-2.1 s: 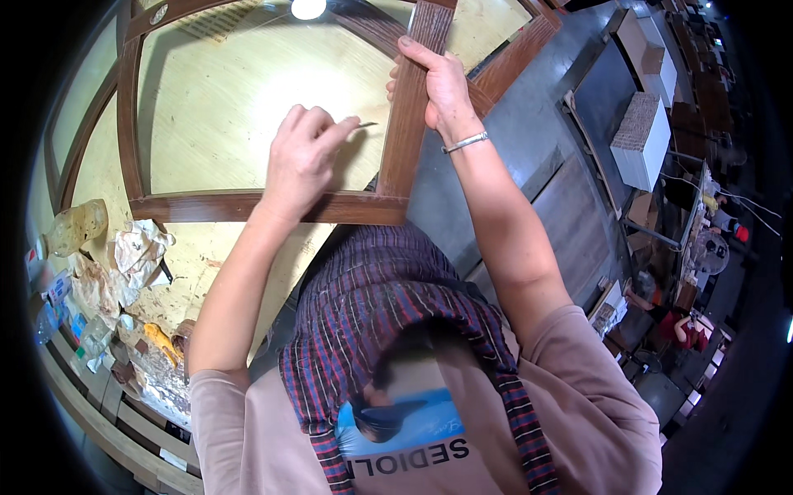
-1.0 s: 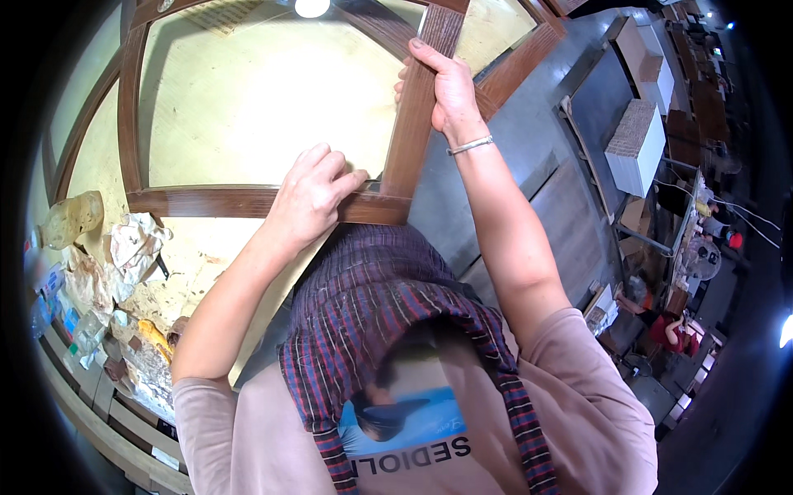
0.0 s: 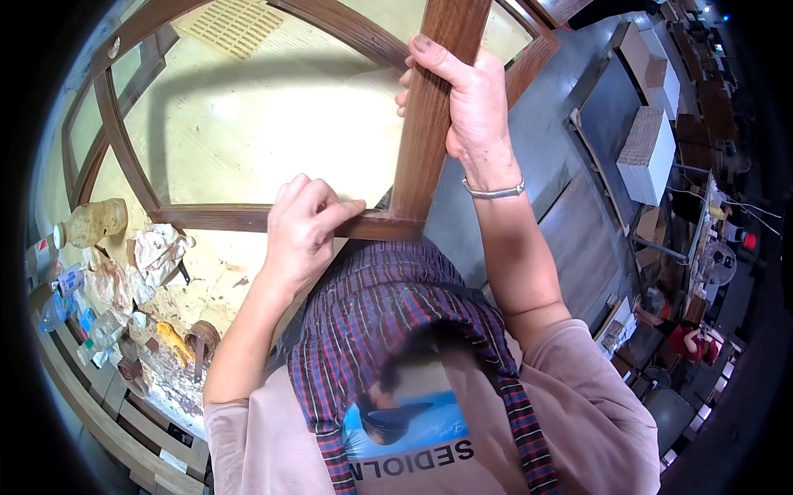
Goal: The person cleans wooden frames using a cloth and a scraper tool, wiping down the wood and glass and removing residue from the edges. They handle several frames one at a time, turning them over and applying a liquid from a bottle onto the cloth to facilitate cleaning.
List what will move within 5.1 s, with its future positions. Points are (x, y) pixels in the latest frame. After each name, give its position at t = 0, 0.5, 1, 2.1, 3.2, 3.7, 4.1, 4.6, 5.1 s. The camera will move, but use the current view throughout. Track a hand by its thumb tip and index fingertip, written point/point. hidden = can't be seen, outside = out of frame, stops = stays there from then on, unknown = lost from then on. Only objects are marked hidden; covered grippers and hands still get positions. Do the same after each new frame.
brown wooden frame with glass pane: (273, 99) (279, 108) (277, 147) (248, 151) hidden (261, 152) stops
flat metal scraper blade: (370, 209) (323, 229) (233, 249) (194, 298) stops
stained white cloth: (160, 252) (160, 252) (160, 252) (145, 224) (409, 137) (488, 160) (337, 216) (292, 256) (226, 331)
left hand: (332, 221)/(356, 206) (312, 235)/(320, 220) (234, 265)/(231, 251) (143, 236)/(131, 216) (454, 127)/(456, 95) (428, 52)/(432, 30) (232, 112)/(242, 105) (280, 267)/(229, 235) (224, 338)/(208, 318)
right hand: (414, 37)/(408, 50) (415, 44)/(412, 59) (386, 101)/(383, 120) (339, 171)/(353, 193) (418, 138)/(442, 158) (571, 181)/(574, 180) (367, 183)/(384, 202) (248, 204)/(233, 226) (133, 225)/(128, 190)

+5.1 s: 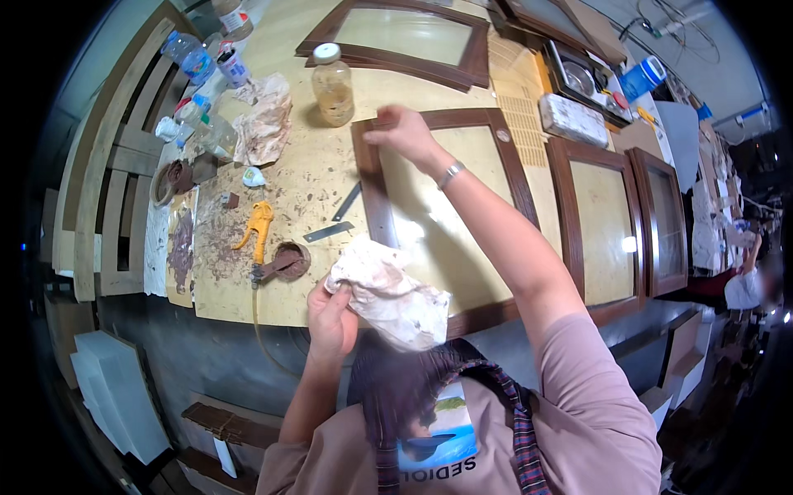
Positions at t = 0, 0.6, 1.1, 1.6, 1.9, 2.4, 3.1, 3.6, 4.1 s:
stained white cloth: (389, 292) (386, 271) (414, 288) (415, 291) (401, 289) (368, 295) (384, 295) (371, 298) (409, 310)
yellowish plastic bottle with white cap: (332, 88) (362, 108) (457, 206) (463, 211) (408, 188) (313, 120) (341, 125) stops
left hand: (344, 286)/(349, 262) (353, 240)/(350, 214) (387, 244)/(390, 215) (388, 256)/(389, 226) (369, 270)/(367, 235) (332, 293)/(325, 259) (435, 313)/(453, 291) (399, 337)/(422, 318) (455, 328)/(480, 314)
right hand: (361, 139)/(375, 116) (368, 141)/(371, 87) (471, 212)/(448, 190) (479, 212)/(458, 192) (430, 196)/(417, 158) (312, 107)/(320, 69) (512, 251)/(533, 230) stops

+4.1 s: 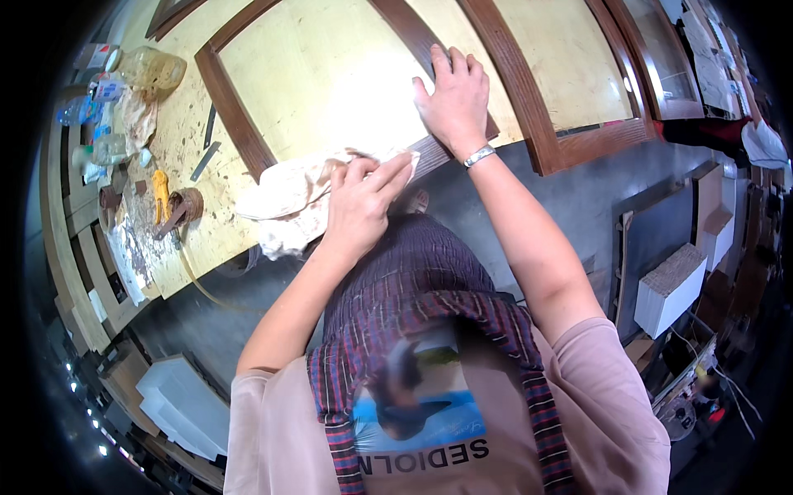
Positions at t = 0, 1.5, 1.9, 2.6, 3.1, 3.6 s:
brown wooden frame with glass pane: (332, 77) (337, 100) (336, 95) (341, 89) stops
stained white cloth: (301, 198) (271, 209) (281, 208) (286, 224) (278, 235) (274, 228)
left hand: (374, 201)/(400, 173) (287, 220)/(297, 192) (306, 230)/(315, 199) (303, 254)/(310, 226) (308, 241)/(319, 216) (307, 238)/(319, 214)
right hand: (419, 80)/(440, 48) (432, 81)/(442, 55) stops

